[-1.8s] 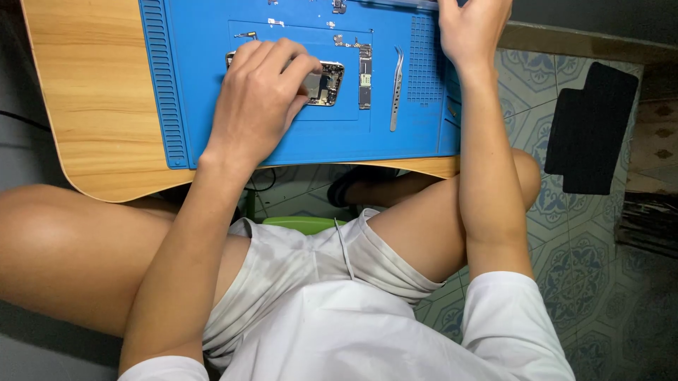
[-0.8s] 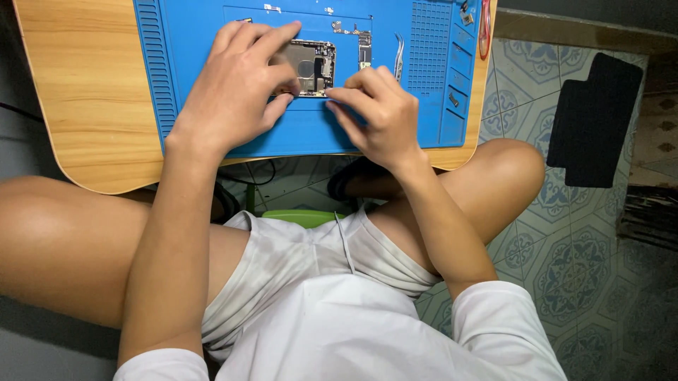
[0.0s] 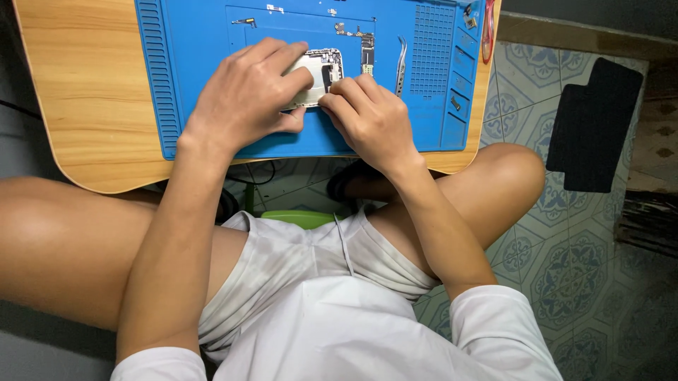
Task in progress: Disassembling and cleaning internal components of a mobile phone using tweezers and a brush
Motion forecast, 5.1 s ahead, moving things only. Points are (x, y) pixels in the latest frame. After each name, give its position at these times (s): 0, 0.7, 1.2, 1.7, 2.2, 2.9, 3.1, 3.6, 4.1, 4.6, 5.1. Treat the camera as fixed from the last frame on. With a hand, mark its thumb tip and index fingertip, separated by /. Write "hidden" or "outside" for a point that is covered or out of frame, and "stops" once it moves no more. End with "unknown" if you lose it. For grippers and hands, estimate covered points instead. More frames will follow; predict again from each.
curved metal tweezers: (400, 76) (400, 76) (400, 76) (400, 76) (416, 78) (494, 36) (476, 55) (468, 55) (449, 66) (402, 99) (413, 95)
left hand: (284, 103)/(290, 87) (286, 106)/(285, 96) (289, 101)/(287, 96) (296, 100)/(298, 91) (303, 97)/(306, 95) (307, 99)/(307, 100) (308, 99)/(308, 98) (317, 98)/(313, 98) (341, 90)/(337, 84) (337, 88)/(345, 89) (336, 81)/(345, 81)
right hand: (329, 95)/(329, 102) (329, 101)/(324, 106) (323, 110)/(324, 104) (411, 56)/(423, 72) (418, 53)/(421, 65) (468, 50)/(461, 43) (456, 49)/(452, 48) (450, 48)/(443, 54) (420, 64)/(416, 63) (367, 97)/(364, 94) (386, 96)/(385, 90)

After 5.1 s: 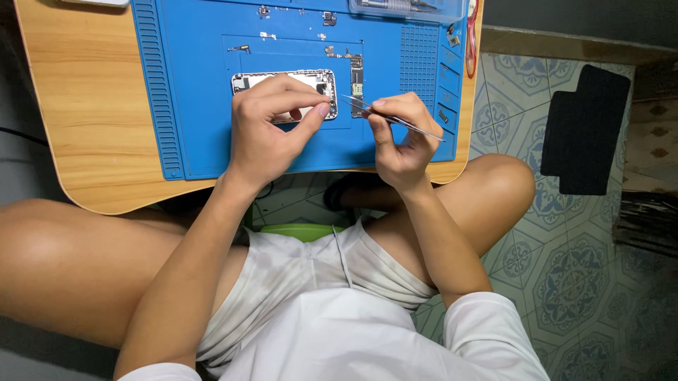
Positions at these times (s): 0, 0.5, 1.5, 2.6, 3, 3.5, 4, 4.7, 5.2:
opened phone housing: (284, 96) (284, 96) (284, 96) (289, 98) (299, 93) stops
curved metal tweezers: (392, 117) (384, 139) (380, 141) (381, 104) (359, 106) (353, 108) (351, 108) (352, 108) (405, 109)
left hand: (325, 101)/(333, 101) (327, 104)/(335, 101) (328, 105)/(335, 104) (304, 118)/(306, 83) (302, 86)/(299, 98) (300, 92)/(297, 109) (302, 94)/(297, 109) (297, 93)/(297, 109) (294, 93)/(296, 107)
right hand: (372, 114)/(371, 108) (358, 126)/(358, 130) (354, 131)/(350, 129) (368, 101)/(359, 102) (345, 104)/(338, 111) (342, 105)/(336, 108) (340, 106)/(335, 107) (341, 105)/(335, 107) (399, 95)/(395, 89)

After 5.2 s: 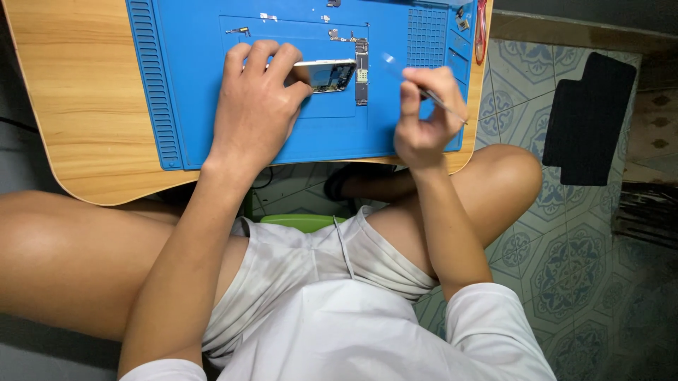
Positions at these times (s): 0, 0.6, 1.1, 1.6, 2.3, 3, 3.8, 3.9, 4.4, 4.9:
curved metal tweezers: (426, 91) (414, 73) (417, 43) stops
blue precision screwdriver: hidden hidden hidden hidden outside (347, 79) (339, 64) stops
left hand: (295, 77)/(298, 93) (299, 83)/(296, 92) (299, 90)/(297, 94) (302, 96)/(298, 94) (311, 93)/(309, 90) (304, 90)/(305, 92) stops
right hand: (407, 80)/(402, 73) (426, 83)/(409, 58) (449, 25)/(446, 18) unknown

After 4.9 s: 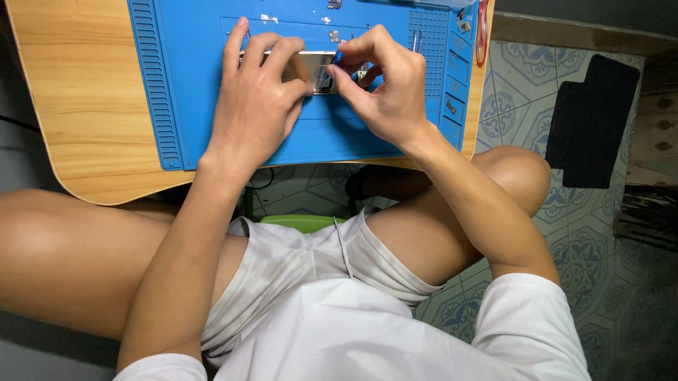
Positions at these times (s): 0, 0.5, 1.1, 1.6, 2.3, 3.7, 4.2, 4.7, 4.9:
left hand: (303, 87)/(308, 90) (320, 98)/(309, 90) (325, 96)/(315, 93) (323, 92)/(315, 94) (322, 93)/(313, 94) (302, 95)/(306, 94) stops
right hand: (332, 67)/(345, 54) (339, 60)/(359, 40) (338, 60)/(360, 42) (338, 61)/(361, 42) (336, 61)/(359, 43) (330, 70)/(343, 61) (330, 70)/(342, 61) (329, 68)/(339, 63) (330, 57)/(337, 59)

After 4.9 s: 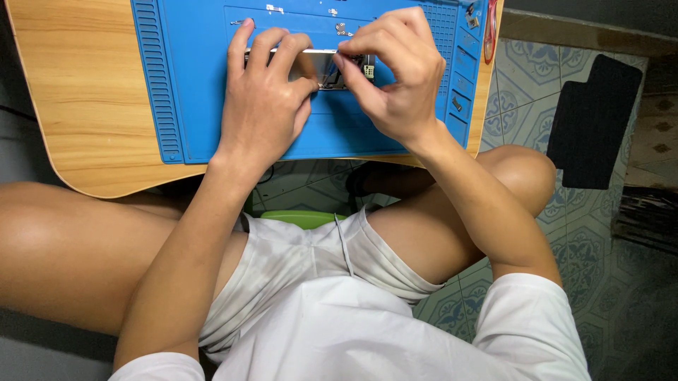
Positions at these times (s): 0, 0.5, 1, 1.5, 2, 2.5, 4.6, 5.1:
opened phone housing: (300, 70) (300, 67) (298, 66) (297, 64) (297, 64) (297, 64) (309, 44) (330, 80)
blue precision screwdriver: (335, 64) (327, 58) (325, 53) (324, 54) (321, 52) (325, 51) hidden hidden
left hand: (305, 88)/(308, 87) (306, 85)/(312, 85) (305, 85)/(313, 84) (307, 87)/(314, 83) (306, 87)/(312, 85) (307, 88)/(313, 84) (285, 51)/(307, 36) (320, 90)/(318, 74)
right hand: (337, 49)/(344, 52) (326, 36)/(325, 33) (327, 32)/(316, 22) (324, 34)/(319, 21) (324, 32)/(313, 20) (328, 31)/(319, 20) unknown

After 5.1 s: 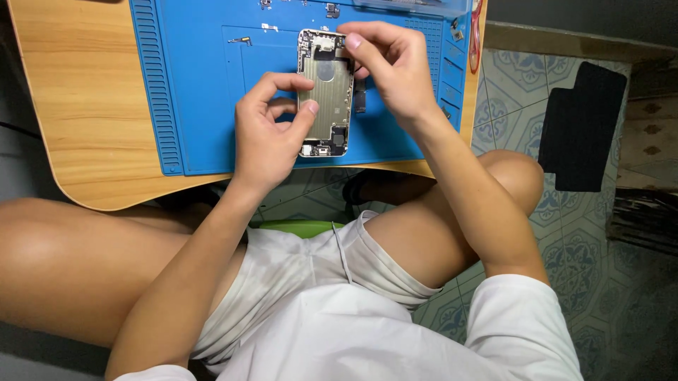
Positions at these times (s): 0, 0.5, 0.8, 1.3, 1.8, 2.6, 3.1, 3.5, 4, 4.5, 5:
opened phone housing: (323, 93) (318, 125) (311, 124) (310, 119) stops
curved metal tweezers: (406, 74) (406, 74) (406, 74) (406, 74) (412, 48) (370, 38) (368, 36) (358, 76) (365, 71) (360, 80) (366, 86)
small silver metal bracket: hidden (326, 31) (326, 31) (326, 31) (326, 31) (326, 31) (326, 30) (312, 71) (316, 66) (316, 72) hidden
left hand: (314, 102)/(312, 87) (311, 102)/(292, 82) (305, 100)/(298, 72) (305, 90)/(292, 59) (305, 95)/(297, 64) (320, 105)/(314, 77) (318, 102)/(306, 69) (300, 65)/(313, 84) (299, 66)/(312, 78) (306, 72)/(319, 81) (321, 104)/(308, 74)
right hand: (349, 40)/(338, 31) (327, 78)/(322, 77) (337, 67)/(336, 53) (404, 67)/(417, 83) (405, 50)/(409, 50) (357, 39)/(355, 34) (361, 36)/(356, 32) (350, 76)/(347, 73) (358, 72)/(349, 69) (349, 81)/(343, 79) (354, 77)/(346, 79)

